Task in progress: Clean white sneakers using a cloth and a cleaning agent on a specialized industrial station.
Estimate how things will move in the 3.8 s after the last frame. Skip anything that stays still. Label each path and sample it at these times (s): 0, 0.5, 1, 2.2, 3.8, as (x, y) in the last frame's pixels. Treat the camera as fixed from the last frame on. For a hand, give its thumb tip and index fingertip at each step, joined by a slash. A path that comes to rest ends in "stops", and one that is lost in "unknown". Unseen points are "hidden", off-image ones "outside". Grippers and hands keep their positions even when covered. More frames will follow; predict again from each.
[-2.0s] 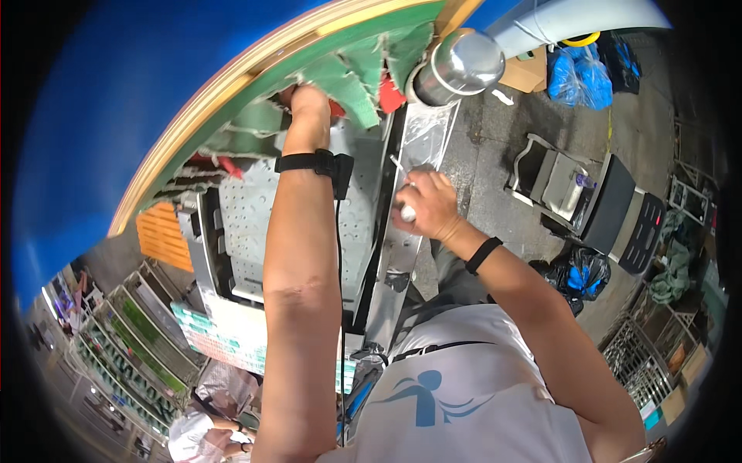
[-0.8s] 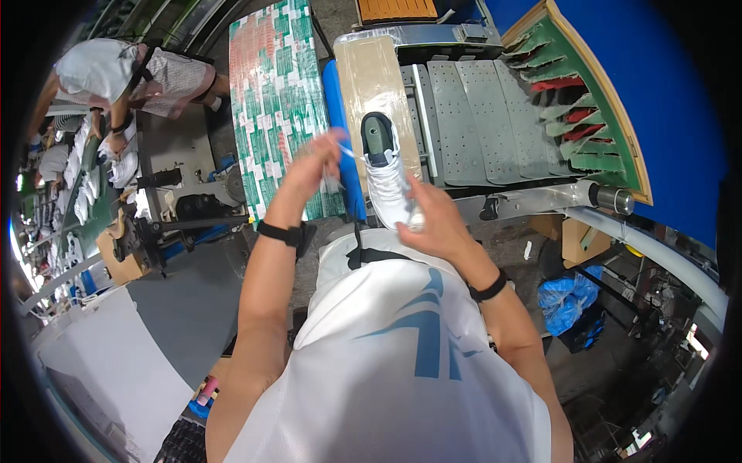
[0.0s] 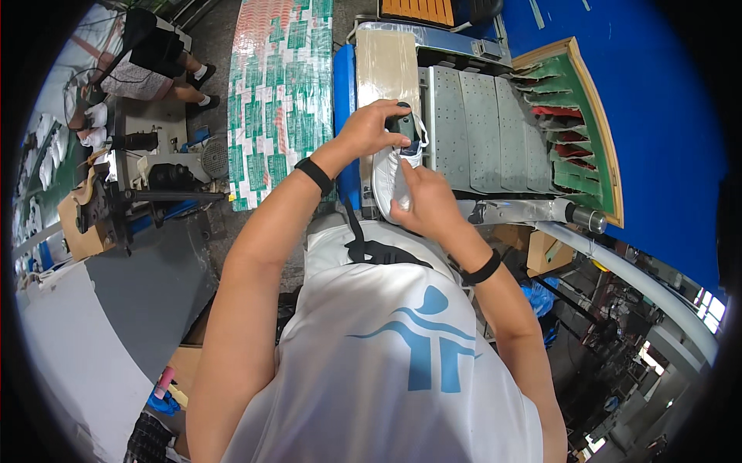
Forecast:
white-handled lace hook tool: (425, 203) (427, 198) (443, 225) (424, 205) (486, 220)
white sneaker: (397, 160) (399, 163) (401, 163) hidden (286, 75)
right hand: (398, 201)/(407, 162) (405, 207)/(413, 171) (431, 231)/(439, 188) (419, 210)/(423, 169) (482, 224)/(500, 213)

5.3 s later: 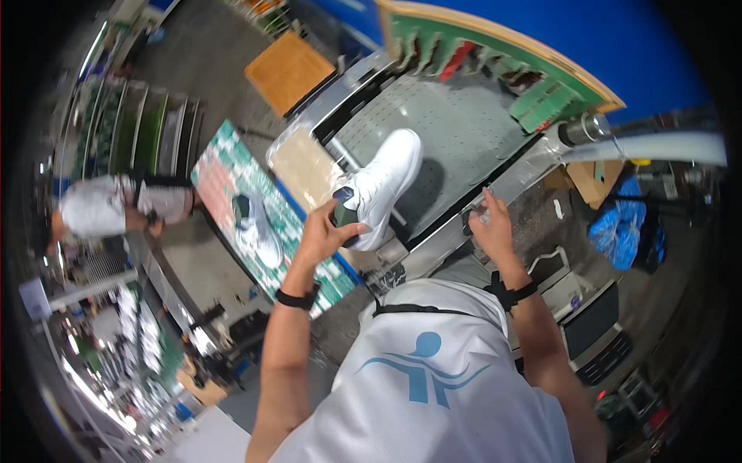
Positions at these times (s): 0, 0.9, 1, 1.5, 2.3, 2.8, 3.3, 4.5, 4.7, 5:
white-handled lace hook tool: (483, 215) (453, 230) (449, 232) (431, 241) (418, 248) (408, 254) (435, 285) (408, 280) (402, 277) (398, 252)
white sneaker: (378, 188) (383, 238) (389, 240) (379, 243) (371, 247) (381, 241) stops
left hand: (361, 226)/(351, 205) (344, 196)/(346, 195) (360, 190)/(358, 192) (379, 249)/(366, 251) (363, 225)/(341, 190) (375, 231)/(351, 190) (379, 227)/(347, 189) (377, 230)/(352, 188) (377, 230)/(353, 188) (379, 237)/(358, 204)
right hand: (472, 216)/(487, 188) (417, 274)/(425, 263) (416, 278)/(426, 264) (417, 254)/(429, 225) (386, 278)/(371, 245) (396, 269)/(388, 239) (425, 298)/(415, 259) (400, 290)/(391, 254) (398, 279)/(384, 242) (391, 268)/(387, 230)

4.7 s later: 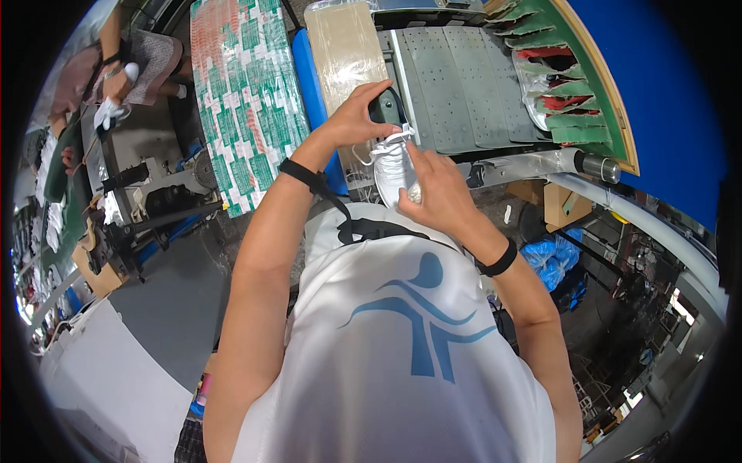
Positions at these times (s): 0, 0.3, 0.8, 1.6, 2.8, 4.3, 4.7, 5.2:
white-handled lace hook tool: (414, 191) (428, 163) (423, 196) (424, 188) (396, 192) (420, 200) (446, 223) (428, 204)
white sneaker: (392, 150) (400, 146) (401, 161) (399, 186) (396, 156) (427, 150) (434, 153) (436, 162)
left hand: (396, 134)/(391, 81) (399, 141)/(394, 98) (381, 109)/(378, 111) (380, 93)/(377, 90) (392, 114)/(380, 87) (405, 122)/(390, 89) stops
right hand: (407, 192)/(412, 146) (416, 175)/(422, 136) (410, 199)/(412, 156) (415, 195)/(414, 156) (391, 202)/(388, 169) (416, 205)/(417, 165) (438, 225)/(439, 186) (423, 211)/(421, 171)

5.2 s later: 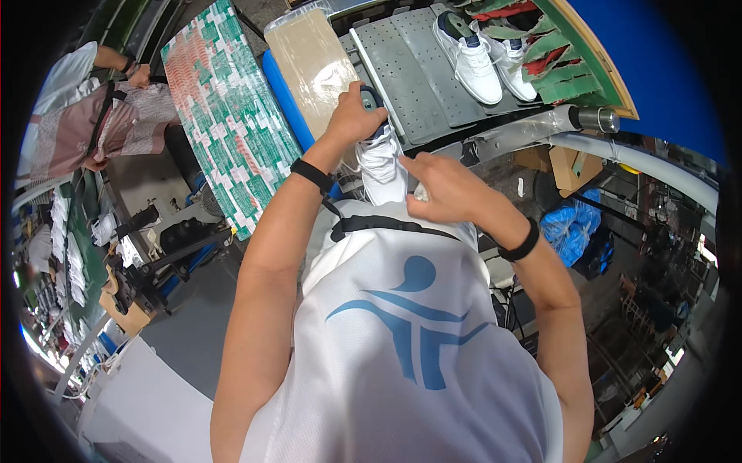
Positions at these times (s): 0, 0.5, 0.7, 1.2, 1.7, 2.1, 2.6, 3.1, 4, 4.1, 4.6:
white-handled lace hook tool: (419, 192) (415, 188) (413, 187) (410, 184) (418, 196) (456, 195) (407, 177) (403, 172) (395, 160) (401, 164) (395, 167)
white sneaker: (380, 150) (362, 136) (336, 139) (228, 111) (83, 227) (83, 227) (83, 227) (83, 227) hidden hidden hidden
white sneaker: (470, 59) (470, 59) (470, 59) (470, 59) (496, 52) (459, 66) (364, 131) (342, 141) (358, 143) (361, 141) (365, 140)
left hand: (383, 112)/(360, 84) (395, 151)/(359, 118) (359, 154)/(342, 136) (222, 116)/(211, 100) (460, 52)/(424, 45) (376, 77)/(376, 75) (357, 148)/(342, 144) (371, 119)/(372, 71) (378, 125)/(370, 76) (378, 124)/(366, 77) (376, 120)/(363, 75)
right hand: (414, 201)/(406, 161) (390, 179)/(398, 155) (367, 199)/(369, 173) (405, 193)/(414, 174) (417, 204)/(415, 197) (453, 174)/(438, 180) (398, 160)/(389, 157) (368, 174)/(375, 142) (384, 170)/(399, 140) (393, 175)/(405, 144) (387, 176)/(399, 145)

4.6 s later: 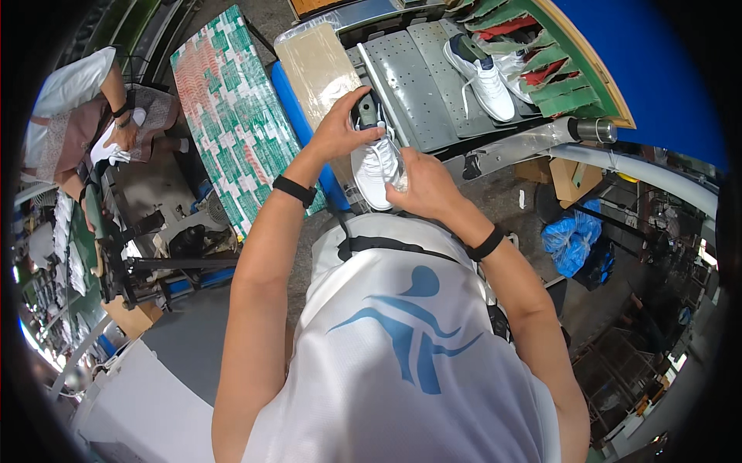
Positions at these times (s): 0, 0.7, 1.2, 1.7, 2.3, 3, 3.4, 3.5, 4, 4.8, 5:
white-handled lace hook tool: (400, 179) (410, 192) (383, 191) (385, 199) (433, 168) (432, 188) (423, 201) (424, 204) (461, 194) (434, 183) (425, 180)
white sneaker: (373, 153) (372, 152) (371, 150) (371, 153) (372, 151) (263, 108) (238, 115) stops
white sneaker: (482, 79) (482, 79) (482, 79) (482, 79) (482, 79) (482, 79) (482, 79) (459, 84) (431, 97) (369, 140) (370, 141)
left hand: (382, 134)/(370, 90) (382, 133)/(370, 89) (386, 135)/(373, 87) (387, 134)/(372, 87) (388, 135)/(352, 92) (277, 115)/(252, 102) (427, 103)/(394, 78) (469, 94)/(431, 80) (434, 90)/(427, 84) (346, 109)/(327, 83) (374, 131)/(363, 88)
right hand: (393, 188)/(404, 159) (402, 201)/(410, 169) (375, 195)/(387, 171) (380, 207)/(394, 182) (420, 182)/(430, 162) (420, 197)/(433, 182) (417, 205)/(428, 185) (417, 208)/(431, 186) (452, 199)/(454, 190) (372, 185)/(378, 154) (361, 190)/(374, 165)

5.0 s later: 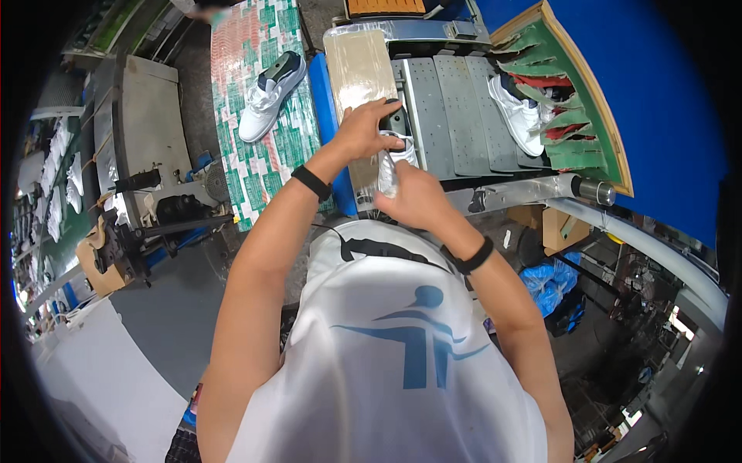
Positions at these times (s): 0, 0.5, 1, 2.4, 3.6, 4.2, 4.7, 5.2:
white-handled lace hook tool: (436, 205) (419, 192) (412, 185) hidden (412, 207) (428, 224) (473, 235) (440, 188)
white sneaker: (394, 156) (401, 166) (399, 163) (398, 158) (379, 163) (286, 106) stops
white sneaker: (517, 116) (517, 116) (517, 116) (517, 116) (517, 116) (517, 116) (496, 101) (430, 155)
left hand: (400, 147)/(399, 104) (405, 146)/(396, 104) (402, 143)/(394, 104) (408, 142)/(398, 102) (387, 156)/(362, 123) (339, 106)/(330, 80) (490, 97)/(470, 87) (412, 165)/(390, 133)
right hand: (378, 200)/(395, 180) (413, 198)/(430, 179) (404, 193)/(420, 174) (384, 206)/(401, 185) (408, 185)/(407, 193) (418, 227)/(428, 226) (467, 233)/(467, 233) (432, 190)/(434, 184)

